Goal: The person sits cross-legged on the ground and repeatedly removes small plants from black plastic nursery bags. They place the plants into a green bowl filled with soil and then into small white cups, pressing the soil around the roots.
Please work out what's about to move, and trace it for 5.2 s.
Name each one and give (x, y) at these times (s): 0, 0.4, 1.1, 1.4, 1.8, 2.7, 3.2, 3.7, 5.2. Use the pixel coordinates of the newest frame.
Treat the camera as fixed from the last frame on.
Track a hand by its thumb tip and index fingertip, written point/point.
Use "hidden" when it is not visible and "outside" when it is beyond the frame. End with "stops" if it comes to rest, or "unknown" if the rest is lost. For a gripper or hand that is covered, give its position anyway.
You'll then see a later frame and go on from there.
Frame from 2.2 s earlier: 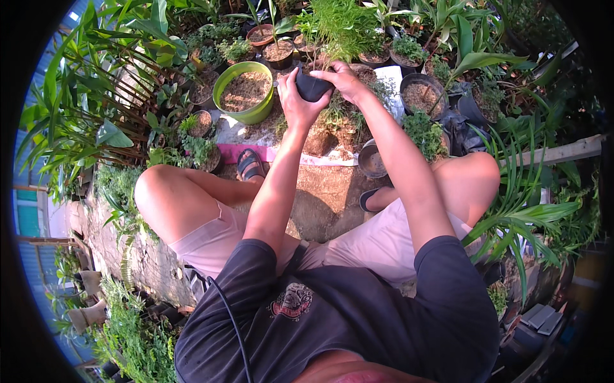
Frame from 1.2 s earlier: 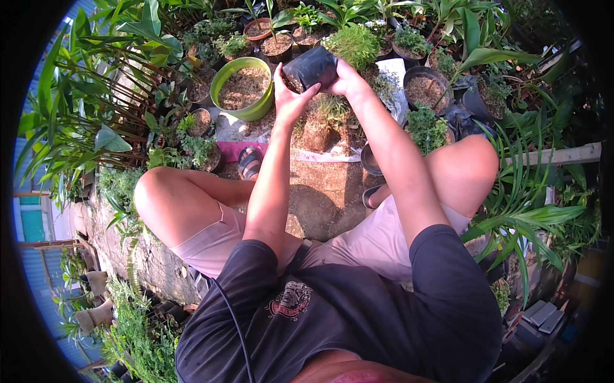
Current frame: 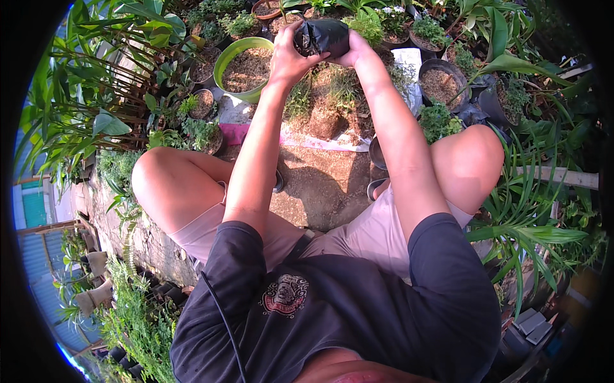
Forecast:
black plastic nursery bag: (322, 38) (320, 38) (337, 38) (339, 40) (340, 36) (337, 33) (327, 26) (336, 25) (282, 120)
feathery bright green plant with root ball: (360, 32) (367, 22) (380, 34) (379, 32) (381, 33) (382, 37) (375, 39) (379, 34) (390, 35)
left hand: (327, 54)/(298, 22) (322, 45)/(301, 39) (340, 62)/(313, 21) (339, 57)/(323, 30) (337, 48)/(323, 30) (336, 41)/(303, 31) (328, 28)/(308, 23) (320, 22)/(314, 20) (266, 121)/(257, 140)
right hand: (334, 24)/(320, 26) (337, 18)/(325, 21) (350, 28)/(338, 28) (351, 28)/(340, 31) (353, 25)/(339, 25) (354, 22)/(339, 22) (349, 20)/(334, 16) (356, 20)/(339, 15) (380, 26)/(379, 34)

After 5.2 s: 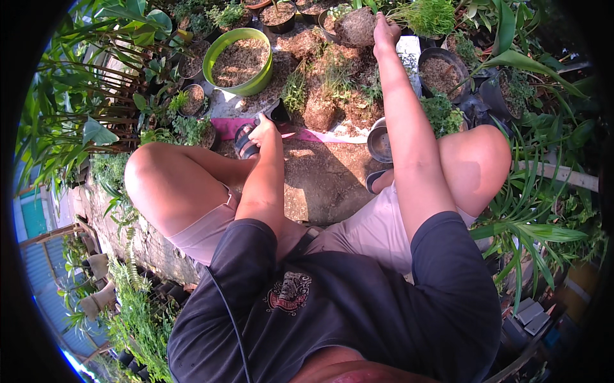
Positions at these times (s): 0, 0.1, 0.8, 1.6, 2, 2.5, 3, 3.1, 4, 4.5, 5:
black plastic nursery bag: (276, 113) (270, 108) (259, 107) stops
feathery bright green plant with root ball: (389, 23) (389, 23) (356, 17) (346, 18) (352, 19) (346, 25) (338, 31) (337, 30) (354, 25) (347, 28) (343, 28)
small sparse plant with root ball: (324, 103) (324, 103) (324, 103) (324, 103) (330, 103) (319, 104) (315, 103) stops
left hand: (260, 114)/(251, 134) (259, 110)/(244, 129) (352, 52)/(328, 18) (337, 34)/(313, 18) (335, 100)/(319, 90) (324, 107)/(313, 103) (318, 104)/(304, 94) (319, 103)/(308, 96) (316, 105)/(303, 99) stops
right hand: (378, 13)/(376, 22) (378, 13)/(377, 21) (337, 18)/(347, 16) (342, 28)/(364, 17) (346, 30)/(371, 25) (340, 34)/(363, 29) (328, 40)/(356, 41) (327, 39)/(359, 38) (332, 43)/(365, 36) (329, 47)/(351, 42) (327, 48)/(349, 41)

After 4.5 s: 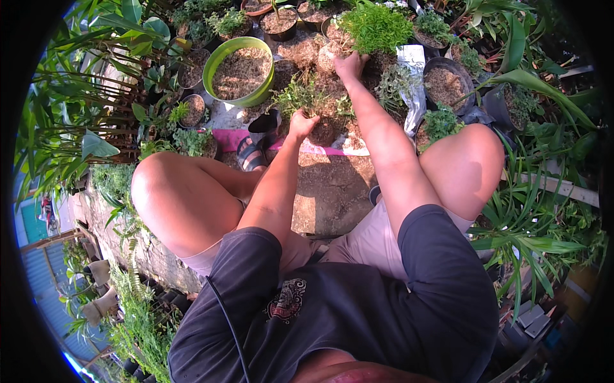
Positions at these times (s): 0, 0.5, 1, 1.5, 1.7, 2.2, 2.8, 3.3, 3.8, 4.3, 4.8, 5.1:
black plastic nursery bag: (264, 124) (264, 124) (264, 124) (264, 124) (264, 124) (266, 126) (255, 93) (337, 76) (494, 101) (502, 126) (482, 133) (484, 146)
small sparse plant with root ball: (315, 116) (314, 115) (316, 116) (318, 116) (321, 120) (330, 130) stops
left hand: (318, 118)/(309, 111) (318, 118)/(307, 111) (319, 119)/(310, 110) (324, 117)/(313, 107) (328, 122)/(313, 106) (279, 128)/(269, 121) (263, 67)/(253, 66) (316, 22)/(305, 12) (398, 61)/(392, 56) (428, 106)/(432, 100) (421, 101)/(423, 95) (403, 124)/(403, 111)
right hand: (332, 56)/(354, 51) (330, 57)/(352, 50) (331, 70)/(336, 51) (336, 74)/(337, 68) (335, 90)/(332, 88) (342, 134)/(342, 133) (313, 127)/(311, 123) (341, 42)/(345, 29) (493, 97)/(493, 84) (507, 137)/(517, 128) (486, 135)/(483, 129) (490, 106)/(492, 103)

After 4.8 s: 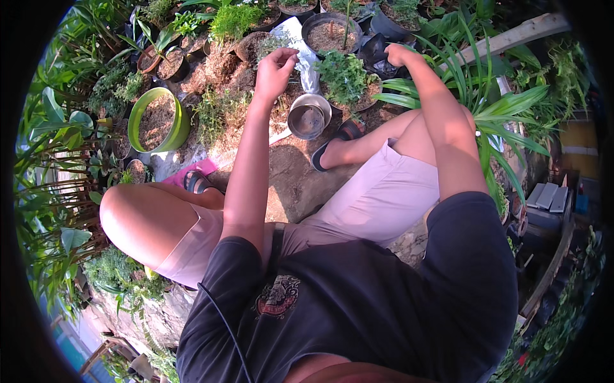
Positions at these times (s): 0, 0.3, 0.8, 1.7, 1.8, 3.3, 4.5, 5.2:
small dark plastic pot: (306, 122) (306, 122) (286, 114) (301, 154) (300, 154) (246, 156) (291, 169) (300, 144)
white plastic cup: (313, 102) (313, 102) (313, 102) (313, 102) (313, 102) (282, 129) (296, 130) (281, 130)
white plastic cup, stained inside: hidden hidden (312, 122) (312, 122) (312, 122) (303, 120) (302, 129) (279, 132)
left hand: (295, 57)/(297, 52) (298, 86)/(294, 77) (278, 116)/(278, 113) (300, 119)/(297, 113) (300, 117)/(296, 112) (249, 137)/(244, 142) (285, 162)/(281, 154) (269, 144)/(265, 128)
right hand: (390, 56)/(386, 52) (369, 26)/(372, 23) (331, 41)/(331, 35) (317, 89)/(317, 81) (317, 88)/(317, 80) (264, 163)/(261, 134) (310, 116)/(310, 108) (300, 124)/(302, 120)

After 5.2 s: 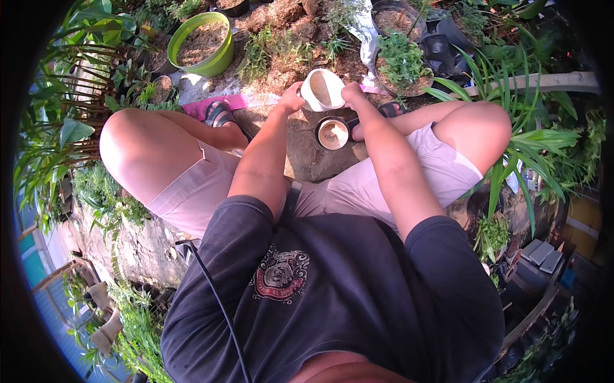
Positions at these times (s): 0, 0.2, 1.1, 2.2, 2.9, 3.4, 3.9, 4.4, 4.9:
white plastic cup: (325, 88) (326, 90) (357, 82) stops
white plastic cup, stained inside: (319, 94) (313, 96) (303, 99) (306, 105) (306, 111) (298, 106) (291, 98) (284, 103) (281, 106)
green bowl of soil: (201, 44) (201, 44) (201, 44) (201, 44) (202, 47) (201, 76) (212, 91) stops
left hand: (307, 100)/(307, 84) (316, 115)/(306, 82) (293, 91)/(282, 85) (248, 87)/(246, 91) (200, 64)/(206, 67) (197, 96)/(201, 100) (221, 111)/(217, 117) (208, 112)/(211, 117) (266, 113)/(260, 112)
right hand: (342, 92)/(344, 90) (338, 94)/(339, 89) (358, 85)/(368, 80) (325, 85)/(328, 78) (313, 93)/(314, 90) (309, 91)/(309, 90) (305, 87)/(307, 86) (301, 95)/(303, 97) (298, 100)/(300, 104)

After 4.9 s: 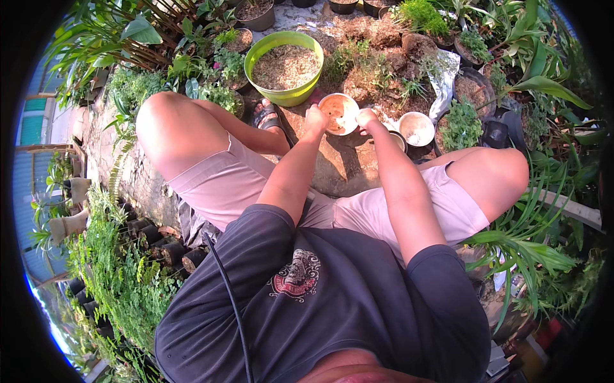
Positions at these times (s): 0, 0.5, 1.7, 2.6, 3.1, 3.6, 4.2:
white plastic cup, stained inside: (338, 114) (337, 117) (340, 117) (339, 112) (338, 113) (338, 114) (350, 119)
left hand: (323, 113)/(317, 109) (323, 102)/(316, 100) (321, 100)/(321, 102) (314, 100)/(316, 103) (320, 95)/(321, 101) (325, 99)/(321, 104) (319, 105)/(313, 112)
right hand: (356, 117)/(356, 121) (274, 84)/(282, 60) (296, 94)/(292, 74) (327, 70)/(322, 73) (338, 115)/(338, 111) (342, 111)/(339, 107) (370, 118)/(372, 113)

